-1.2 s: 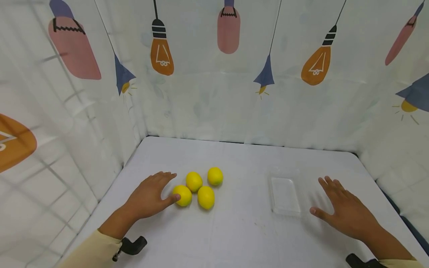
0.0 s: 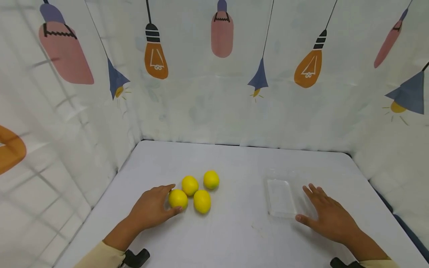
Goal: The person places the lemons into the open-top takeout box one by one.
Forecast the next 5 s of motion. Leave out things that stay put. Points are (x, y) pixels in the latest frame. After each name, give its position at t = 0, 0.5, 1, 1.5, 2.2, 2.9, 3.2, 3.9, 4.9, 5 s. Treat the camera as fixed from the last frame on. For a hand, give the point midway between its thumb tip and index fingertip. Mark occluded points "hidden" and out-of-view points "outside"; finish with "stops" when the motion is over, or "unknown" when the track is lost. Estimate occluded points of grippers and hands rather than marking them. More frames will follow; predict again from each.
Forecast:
yellow lemon: (178, 199) (179, 199) (179, 199) (178, 194) (183, 187) (194, 184) (200, 183) (209, 182) (220, 183) (221, 184)
left hand: (170, 199) (172, 200) (172, 200) (171, 195) (176, 188) (188, 185) (193, 184) (202, 184) (215, 185) (216, 185)

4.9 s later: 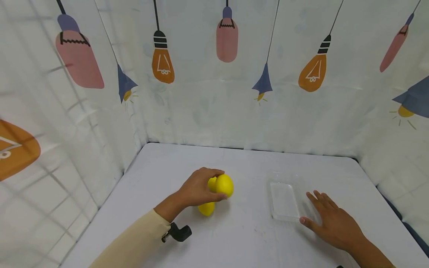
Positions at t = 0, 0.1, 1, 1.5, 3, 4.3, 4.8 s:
yellow lemon: (224, 185) (225, 186) (234, 192) (237, 195) (241, 211) (251, 202) (258, 197)
left hand: (219, 187) (220, 187) (229, 193) (232, 197) (237, 213) (249, 204) (256, 200)

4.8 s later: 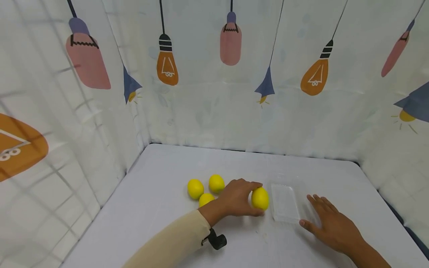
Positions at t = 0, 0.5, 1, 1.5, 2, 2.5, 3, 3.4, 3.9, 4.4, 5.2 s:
yellow lemon: (260, 199) (267, 198) (273, 197) (280, 197) (285, 199) (288, 201) (291, 203) (292, 202) (293, 207) (293, 207) (290, 207)
left hand: (258, 201) (265, 200) (272, 200) (278, 199) (284, 202) (287, 204) (290, 206) (291, 206) (292, 208) (288, 206) (287, 206)

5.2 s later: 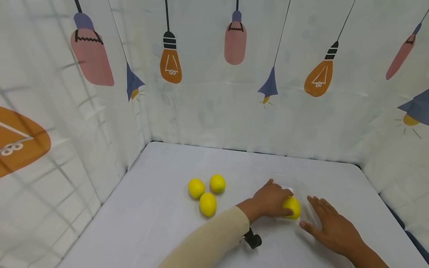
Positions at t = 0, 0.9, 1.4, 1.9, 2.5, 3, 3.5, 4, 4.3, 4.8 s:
left hand: (289, 208) (275, 202) (261, 198) (244, 195) (220, 190) (204, 186) (193, 187) stops

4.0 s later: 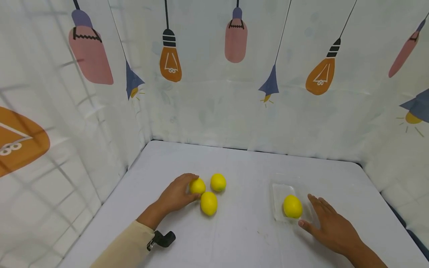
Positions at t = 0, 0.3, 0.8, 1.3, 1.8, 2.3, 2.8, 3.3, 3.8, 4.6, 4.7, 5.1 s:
yellow lemon: (197, 187) (197, 186) (197, 186) (197, 186) (197, 181) (206, 179) (217, 180) (228, 182) (237, 186) (249, 191) (251, 191) (257, 195)
left hand: (192, 189) (192, 188) (192, 187) (192, 188) (192, 183) (201, 180) (212, 182) (223, 184) (233, 188) (245, 193) (248, 194) (253, 197)

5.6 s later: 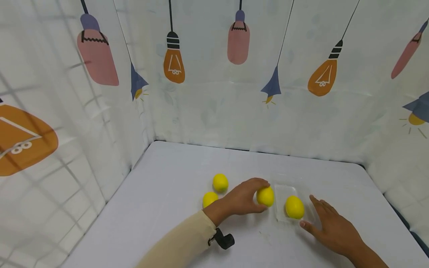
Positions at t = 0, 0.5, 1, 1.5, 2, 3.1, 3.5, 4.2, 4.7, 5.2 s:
yellow lemon: (265, 197) (271, 197) (278, 198) (283, 202) stops
left hand: (262, 198) (268, 199) (276, 201) (282, 205) (284, 205) (282, 208) (281, 206) (271, 202) (254, 198) (236, 196)

